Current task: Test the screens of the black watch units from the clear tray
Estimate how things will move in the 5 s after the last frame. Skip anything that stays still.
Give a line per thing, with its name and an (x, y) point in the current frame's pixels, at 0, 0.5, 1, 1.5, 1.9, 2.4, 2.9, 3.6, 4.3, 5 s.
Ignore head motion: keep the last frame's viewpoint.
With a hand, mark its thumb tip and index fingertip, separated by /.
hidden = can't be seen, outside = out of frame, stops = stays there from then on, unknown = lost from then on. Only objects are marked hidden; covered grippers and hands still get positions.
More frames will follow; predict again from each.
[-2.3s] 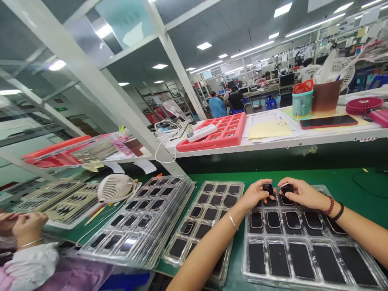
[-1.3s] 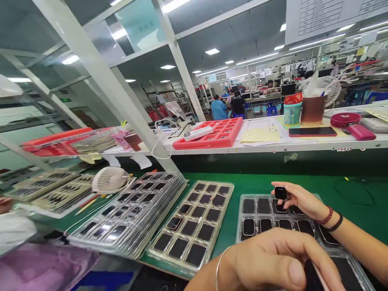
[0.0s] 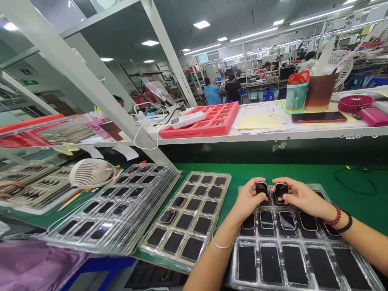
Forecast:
left hand: (268, 195)/(266, 182) (269, 198)/(270, 185) (270, 200)/(271, 187) (271, 199)/(270, 189) (268, 199)/(269, 188) (265, 191)/(265, 176) (267, 196)/(266, 180) (274, 200)/(271, 183) (274, 200)/(271, 184) (268, 192)/(268, 182)

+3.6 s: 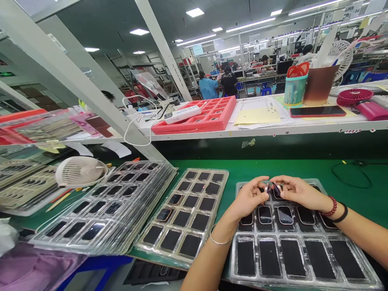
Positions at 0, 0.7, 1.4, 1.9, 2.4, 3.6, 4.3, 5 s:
black square smartwatch unit: (266, 187) (265, 187) (262, 185) (260, 188) (246, 192) hidden (242, 190) (242, 190)
black square smartwatch unit: (276, 188) (275, 189) (278, 185) (278, 188) (260, 194) (263, 195) stops
left hand: (272, 196)/(269, 179) (272, 196)/(270, 179) (266, 188)/(266, 178) (263, 189)/(264, 180) (245, 185)/(247, 187) (269, 169)/(272, 172) (266, 174)/(268, 162) (272, 174)/(273, 165)
right hand: (278, 194)/(270, 183) (278, 195)/(271, 184) (279, 189)/(270, 177) (279, 194)/(271, 184) (260, 187)/(259, 187) (282, 172)/(279, 173) (284, 173)/(278, 165) (285, 174)/(277, 170)

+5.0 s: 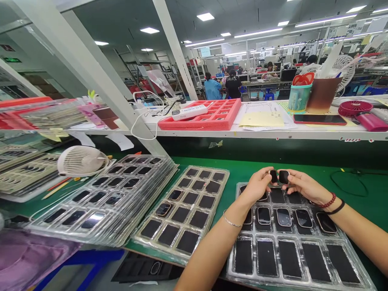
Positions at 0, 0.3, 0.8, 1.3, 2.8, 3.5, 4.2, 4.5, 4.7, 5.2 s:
left hand: (273, 176)/(274, 168) (270, 184)/(274, 170) (273, 177)/(277, 176) (272, 181)/(277, 177) (269, 184)/(275, 175) (271, 184)/(276, 177) (271, 179)/(277, 174) (270, 185)/(275, 170) (272, 183)/(276, 173) (273, 182)/(278, 179)
right hand: (286, 177)/(278, 173) (284, 181)/(277, 171) (285, 179)/(277, 177) (283, 183)/(278, 179) (284, 188)/(277, 177) (285, 188)/(277, 179) (286, 179)/(279, 176) (285, 186)/(278, 174) (285, 186)/(277, 176) (284, 182)/(277, 179)

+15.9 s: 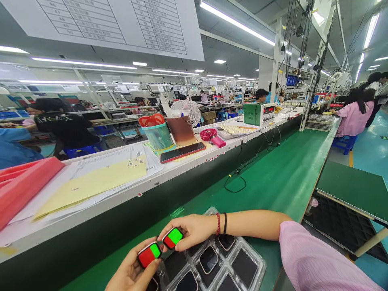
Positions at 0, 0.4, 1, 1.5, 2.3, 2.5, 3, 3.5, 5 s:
black square smartwatch unit: hidden (150, 258) (152, 259) (151, 261) (148, 262) (150, 261) (149, 259) (142, 263) (132, 251)
black square smartwatch unit: (173, 238) (171, 242) (172, 243) (175, 242) (176, 242) (175, 243) (173, 239) (173, 242) (171, 222)
right hand: (173, 253)/(153, 244) (178, 253)/(158, 243) (171, 257)/(157, 248) (170, 255)/(165, 253) (168, 247)/(167, 251) (171, 241)/(166, 248) (179, 246)/(162, 243) (177, 249)/(161, 247) (171, 229)/(165, 223)

